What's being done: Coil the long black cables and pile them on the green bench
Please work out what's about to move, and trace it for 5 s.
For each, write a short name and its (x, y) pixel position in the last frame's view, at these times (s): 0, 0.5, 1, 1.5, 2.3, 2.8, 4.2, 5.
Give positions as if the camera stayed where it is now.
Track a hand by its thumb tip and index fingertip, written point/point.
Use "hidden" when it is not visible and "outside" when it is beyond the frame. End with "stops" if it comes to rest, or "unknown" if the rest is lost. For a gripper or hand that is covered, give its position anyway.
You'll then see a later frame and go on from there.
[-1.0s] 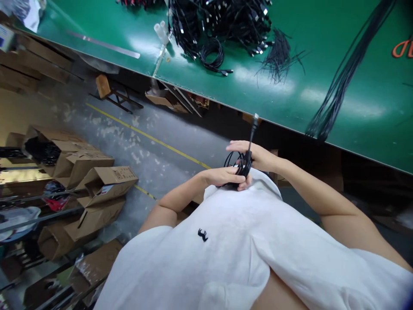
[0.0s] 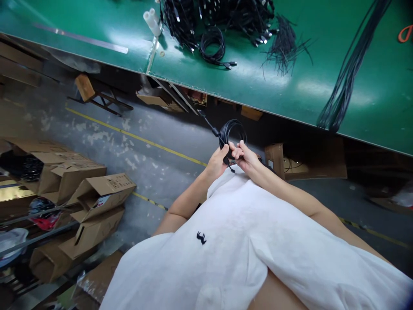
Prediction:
black cable: (232, 141) (240, 155) (254, 140) (260, 129) (251, 120) (258, 112) (265, 105) (257, 111)
black twist tie: hidden hidden hidden hidden (272, 86) (276, 74) hidden hidden
left hand: (232, 139)/(233, 149) (236, 148)/(233, 160) (253, 122)/(257, 136) (267, 125)/(263, 140) (250, 118)/(250, 132) (257, 109)/(256, 124) (268, 97)/(264, 111) (261, 104)/(261, 110)
right hand: (236, 139)/(237, 147) (243, 141)/(238, 140) (246, 129)/(244, 132) (262, 129)/(257, 136) (274, 91)/(275, 93) (285, 79)/(281, 86) (265, 109)/(261, 115) (262, 110)/(254, 116)

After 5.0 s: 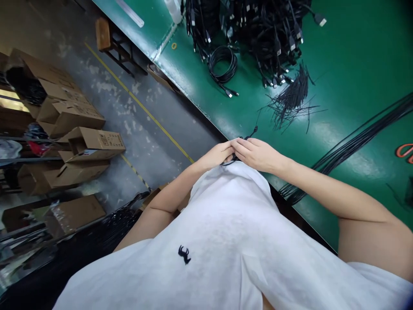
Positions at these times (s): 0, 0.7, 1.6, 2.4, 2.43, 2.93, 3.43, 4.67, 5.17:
black cable: (236, 151) (226, 157) (245, 139) (247, 149) (247, 151) (248, 159) (250, 104) (224, 61) (224, 61)
left hand: (240, 148)/(241, 150) (241, 148)/(241, 150) (251, 151)/(250, 143) (247, 153)/(252, 152) (247, 155)/(251, 152) (252, 148)/(255, 154) (242, 98)/(243, 105) (217, 139)/(221, 137) (255, 211)/(260, 205)
right hand: (238, 154)/(233, 152) (235, 150)/(240, 151) (253, 133)/(256, 135) (256, 149)/(256, 151) (255, 152)/(255, 153) (253, 148)/(252, 153) (258, 145)/(258, 151) (259, 183)/(258, 187) (301, 206)/(280, 210)

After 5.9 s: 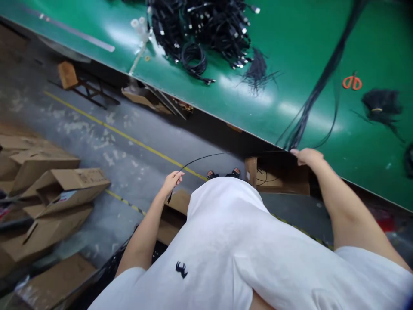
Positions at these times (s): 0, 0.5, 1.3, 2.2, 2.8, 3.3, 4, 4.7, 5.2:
black cable: (232, 152) (197, 146) (190, 162) (201, 168) (223, 163) (231, 168) (224, 161) (199, 155) (230, 165)
left hand: (185, 172)/(187, 176) (150, 150)/(160, 145) (171, 151)/(182, 149) (188, 154)/(199, 156) (228, 156)/(228, 163) (232, 157)/(232, 169) (236, 164)/(236, 168) (196, 144)/(204, 140) (238, 167)/(235, 173)
right hand: (291, 135)/(293, 149) (244, 167)/(244, 170) (258, 139)/(258, 143) (258, 140)/(254, 139) (233, 179)/(236, 181) (245, 155)/(242, 157) (238, 174)/(239, 175) (260, 168)/(263, 170) (243, 168)/(245, 171)

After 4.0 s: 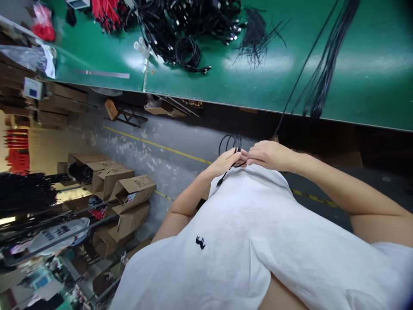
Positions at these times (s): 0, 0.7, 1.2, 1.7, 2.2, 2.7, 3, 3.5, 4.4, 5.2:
black cable: (231, 151) (206, 150) (237, 153) (239, 159) (202, 147) (211, 152) (194, 147) (210, 151) (232, 162) (202, 147)
left hand: (244, 151)/(246, 155) (199, 140)/(206, 134) (243, 155)/(244, 162) (229, 153)/(237, 163) (208, 144)/(214, 137) (190, 143)/(201, 139) (199, 142)/(205, 136) (189, 143)/(199, 145) (236, 167)/(243, 172) (190, 134)/(193, 150)
right hand: (247, 161)/(252, 162) (279, 149)/(284, 152) (251, 155)/(257, 157) (264, 138)/(264, 143) (253, 175)/(252, 174) (281, 127)/(280, 131) (258, 171)/(257, 172) (289, 124)/(287, 130) (236, 153)/(230, 151) (224, 140)/(231, 131)

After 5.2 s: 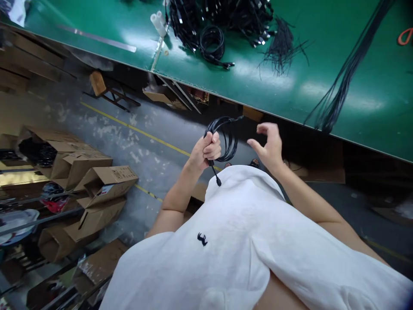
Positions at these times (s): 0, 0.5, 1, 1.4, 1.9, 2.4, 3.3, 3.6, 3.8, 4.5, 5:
black cable: (222, 140) (225, 143) (217, 149) (226, 150) (226, 156) (221, 153) (225, 153) (229, 160) (227, 161) (229, 131) (233, 121)
left hand: (212, 126)/(213, 142) (218, 135)/(217, 149) (210, 136)/(216, 151) (223, 151)/(227, 158) (227, 157)/(225, 166) (210, 144)/(211, 156) (214, 145)/(216, 159) (224, 150)/(223, 163) (223, 146)/(224, 158) (228, 130)/(227, 143) (234, 120)/(234, 133)
right hand: (243, 138)/(248, 131) (228, 133)/(224, 120) (218, 134)/(209, 133) (227, 138)/(220, 137) (225, 150)/(221, 151) (229, 140)/(231, 146) (229, 139)/(225, 137) (228, 144)/(223, 145) (225, 153)/(223, 150) (285, 86)/(284, 91) (291, 96)/(298, 97)

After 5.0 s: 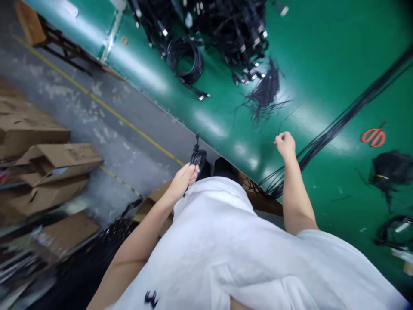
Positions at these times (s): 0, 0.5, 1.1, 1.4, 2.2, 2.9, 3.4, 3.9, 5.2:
black cable: (197, 162) (215, 155) (203, 159) (196, 169) (204, 127) (206, 134) (213, 142) (215, 118) (198, 73)
left hand: (197, 165)/(198, 172) (207, 159)/(209, 162) (202, 161)/(204, 160) (204, 164)/(203, 167) (207, 143)/(209, 127) (207, 132)/(208, 128) (217, 144)/(216, 136) (215, 123)/(219, 124) (195, 99)/(194, 84)
right hand: (268, 137)/(274, 141) (206, 155)/(208, 156) (200, 164)/(199, 161) (201, 167)/(206, 164) (208, 140)/(208, 136) (207, 131)/(210, 132) (215, 137)/(217, 137) (213, 123)/(216, 131) (217, 136)/(214, 138)

